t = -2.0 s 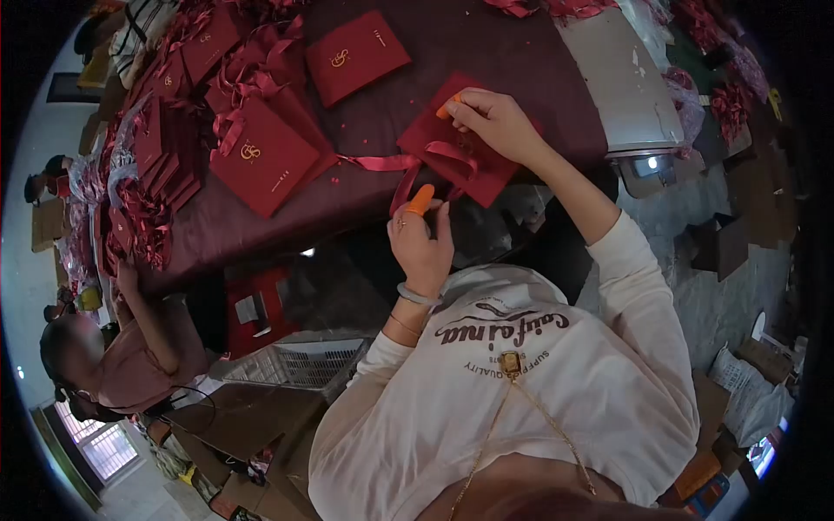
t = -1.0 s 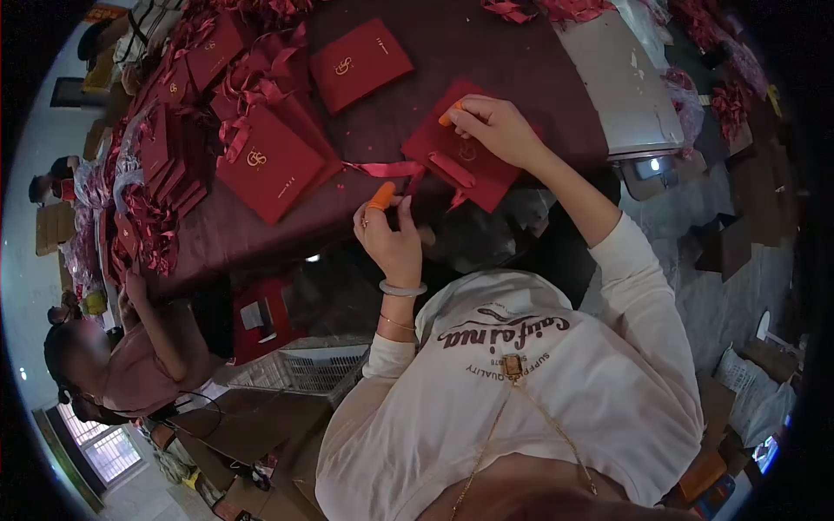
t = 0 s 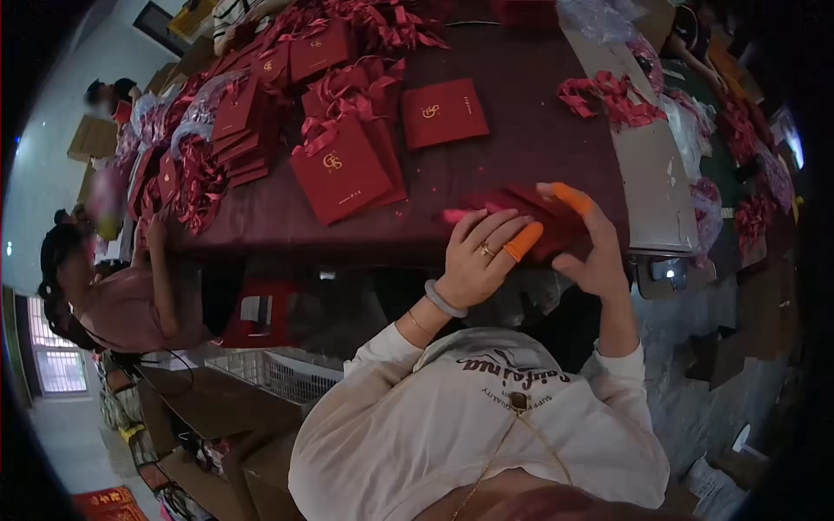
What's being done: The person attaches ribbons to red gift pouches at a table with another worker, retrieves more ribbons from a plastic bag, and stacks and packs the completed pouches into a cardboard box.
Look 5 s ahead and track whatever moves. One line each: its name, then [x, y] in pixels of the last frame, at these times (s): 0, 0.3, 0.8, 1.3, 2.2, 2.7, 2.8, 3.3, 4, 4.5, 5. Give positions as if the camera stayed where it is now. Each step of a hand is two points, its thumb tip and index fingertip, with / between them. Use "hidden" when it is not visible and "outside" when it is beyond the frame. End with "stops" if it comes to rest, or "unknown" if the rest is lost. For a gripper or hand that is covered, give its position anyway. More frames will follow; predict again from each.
red gift pouch with gold logo: [528, 224] [474, 203] [349, 172] [354, 165] [350, 178] stops
red gift pouch with gold logo: [444, 113] [444, 113] [444, 113] [441, 113] [500, 173] stops
red satin ribbon: [474, 192] [461, 174] [315, 150] [326, 147] stops
red satin ribbon: hidden hidden hidden hidden hidden [586, 96] [589, 93] [539, 127] [555, 151] [549, 158] [542, 153]
left hand: [511, 251]/[530, 228] [479, 246]/[454, 241] [376, 211]/[313, 206] [368, 201]/[308, 186] [473, 189]/[441, 169] [481, 190]/[443, 173] [485, 192]/[445, 174] [482, 196]/[443, 173] [475, 197]/[443, 168] [483, 199]/[447, 168] [459, 190]/[441, 175]
right hand: [566, 237]/[559, 196] [503, 200]/[511, 165] [392, 188]/[404, 148] [444, 163]/[446, 130] [618, 137]/[617, 132] [585, 108]/[586, 100] [589, 92]/[590, 81] [551, 140]/[546, 117] [521, 168]/[516, 159] [504, 182]/[501, 173] [501, 191]/[500, 185]

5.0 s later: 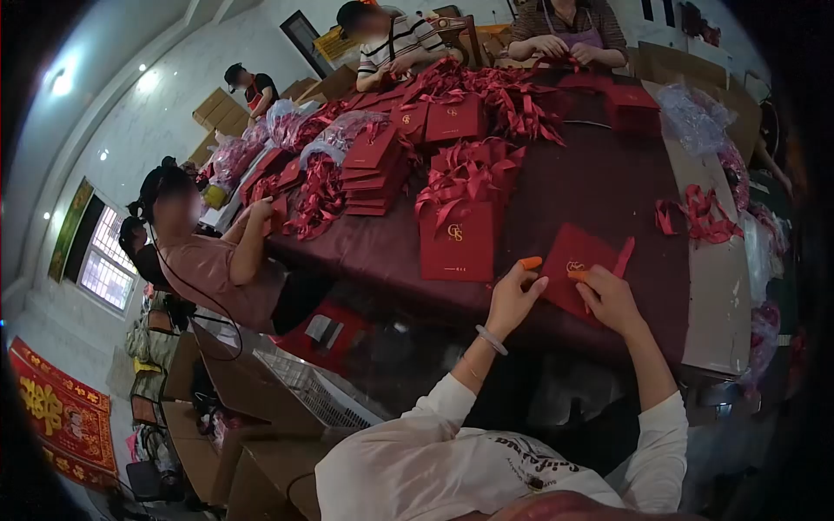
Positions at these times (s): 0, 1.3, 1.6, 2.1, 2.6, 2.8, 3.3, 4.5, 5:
red satin ribbon: [623, 259] [621, 258] [623, 259] [629, 254] [626, 269] [621, 278] [622, 279] [623, 287] [626, 294]
left hand: [546, 279]/[534, 262] [554, 295]/[538, 272] [555, 293]/[538, 272] [561, 294]/[557, 277] [564, 310]/[557, 280] [564, 310]/[557, 280] [564, 310]/[558, 280] [563, 316]/[556, 284] [562, 318]/[557, 285]
right hand: [581, 287]/[581, 282] [581, 289]/[581, 280] [579, 289]/[581, 280] [597, 271]/[595, 263] [579, 284]/[582, 273] [570, 298]/[574, 291] stops

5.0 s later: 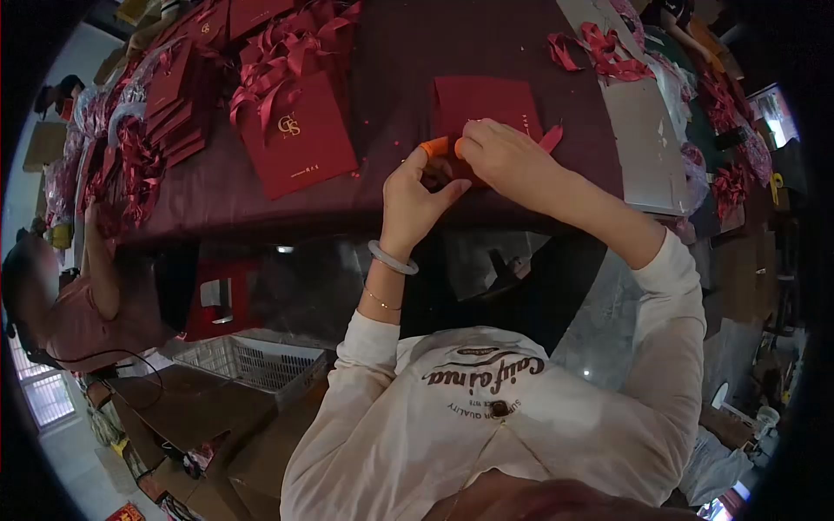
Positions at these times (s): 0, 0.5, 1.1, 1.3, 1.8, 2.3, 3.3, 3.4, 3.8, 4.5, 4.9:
red satin ribbon: [547, 142] [556, 154] [502, 194] [502, 198] [504, 200] [503, 206] [508, 213] [507, 213] [506, 212] stops
left hand: [467, 186]/[447, 146] [468, 185]/[450, 150] [463, 179]/[443, 143] [461, 170]/[446, 140] [462, 172]/[447, 143] [463, 172]/[449, 144] [440, 178]/[443, 145] [443, 185]/[445, 148] [445, 162]/[445, 141] [435, 162]/[438, 150] [437, 170]/[431, 161]
right hand: [476, 160]/[469, 148] [486, 176]/[477, 163] [477, 160]/[479, 151] [482, 151]/[479, 137] [481, 155]/[483, 149] [472, 157]/[475, 148] [483, 153]/[472, 150] [482, 159]/[474, 149] [479, 157]/[472, 150] [489, 133]/[474, 131] [486, 137]/[478, 134]

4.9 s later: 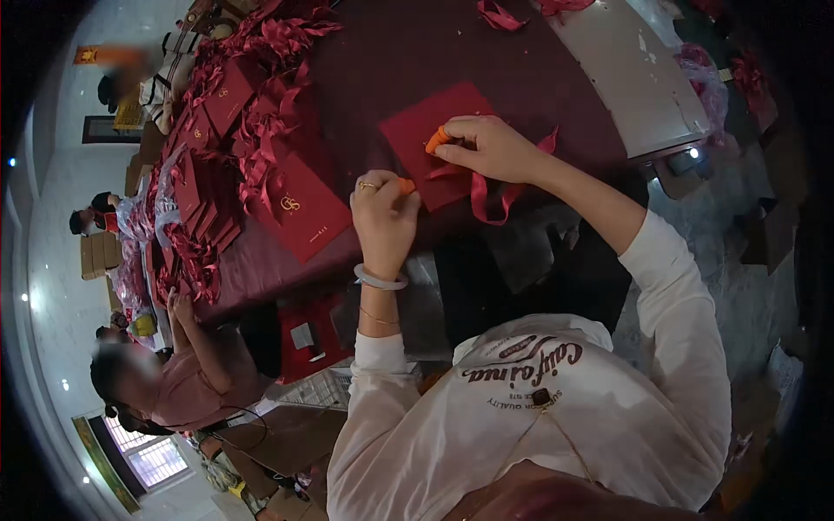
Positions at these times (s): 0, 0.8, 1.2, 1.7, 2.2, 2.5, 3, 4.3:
red gift pouch with gold logo: [446, 143] [451, 145] [455, 145] [455, 152] [456, 156] stops
red satin ribbon: [487, 210] [487, 193] [458, 198] [469, 200] [455, 187] [462, 186] [453, 188] [463, 191]
left hand: [415, 197]/[405, 193] [415, 152]/[388, 148] [415, 154]/[386, 152] [414, 158]/[392, 156] [417, 163]/[396, 157] [413, 165]/[394, 159] [408, 154]/[396, 150] [421, 164]/[409, 152]
right hand: [441, 152]/[438, 148] [454, 158]/[452, 149] [575, 180]/[589, 185] [514, 220]/[506, 219] [505, 105]/[484, 101] [437, 122]/[437, 128] [435, 144]/[432, 132] [424, 145]/[424, 134]

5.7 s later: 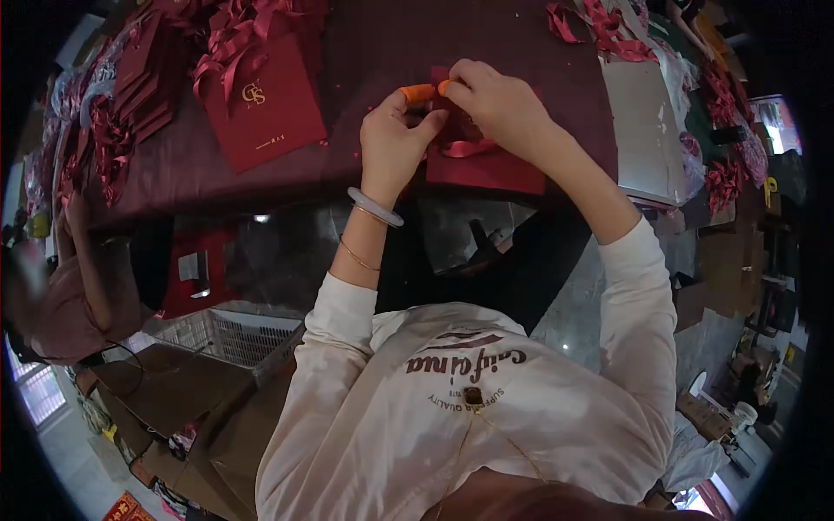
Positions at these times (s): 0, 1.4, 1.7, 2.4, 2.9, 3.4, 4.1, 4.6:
red gift pouch with gold logo: [486, 134] [484, 150] [482, 153] [479, 153] [479, 152] [479, 153] [494, 149] [499, 96]
red satin ribbon: [464, 148] [478, 154] [459, 155] [463, 154] [438, 156] [424, 154] [356, 160] [374, 101]
left hand: [445, 112]/[433, 93] [410, 120]/[406, 109] [373, 148]/[361, 155] [416, 189]/[401, 161] [372, 150]/[354, 132] [409, 202]/[398, 185] [429, 164]/[459, 144] [414, 96]/[389, 78]
right hand: [457, 96]/[452, 88] [494, 61]/[465, 75] [479, 71]/[458, 86] [467, 85]/[452, 91] [465, 86]/[453, 91] [464, 88]/[455, 96] [535, 45]/[515, 39] [586, 56]/[589, 45]

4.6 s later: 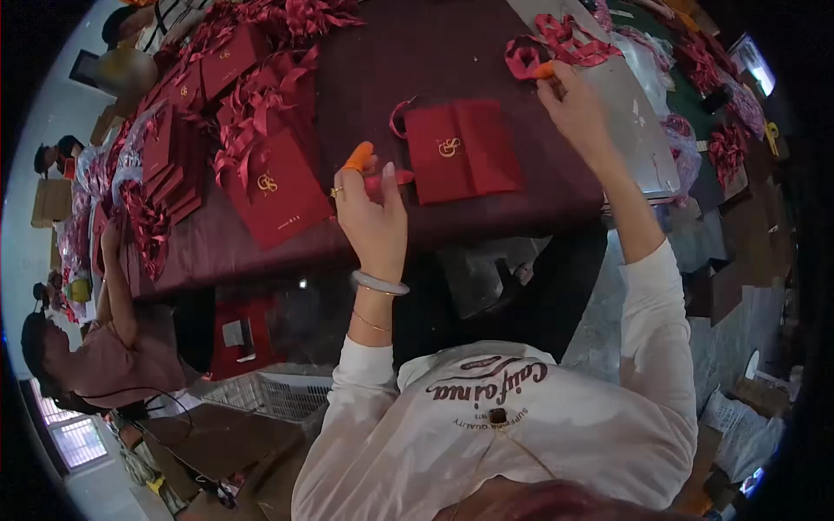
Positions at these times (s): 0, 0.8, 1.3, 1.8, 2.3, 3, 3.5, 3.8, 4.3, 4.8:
red gift pouch with gold logo: [463, 150] [457, 150] [457, 162] [465, 156] [463, 158] [448, 162] stops
red satin ribbon: [524, 60] [512, 103] [500, 83] [497, 118] [498, 117] [468, 126] [472, 126] stops
left hand: [392, 168]/[368, 157] [438, 183]/[413, 166] [437, 202]/[407, 172] [444, 202]/[414, 165] [442, 202]/[402, 160] stops
right hand: [539, 82]/[539, 69] [519, 78]/[525, 74] [482, 74]/[487, 68] [439, 170]/[432, 160] [443, 174]/[438, 163] [439, 181]/[437, 170] [442, 180]/[442, 170] [447, 174]/[445, 163] [445, 182]/[443, 173] [446, 184]/[447, 173]

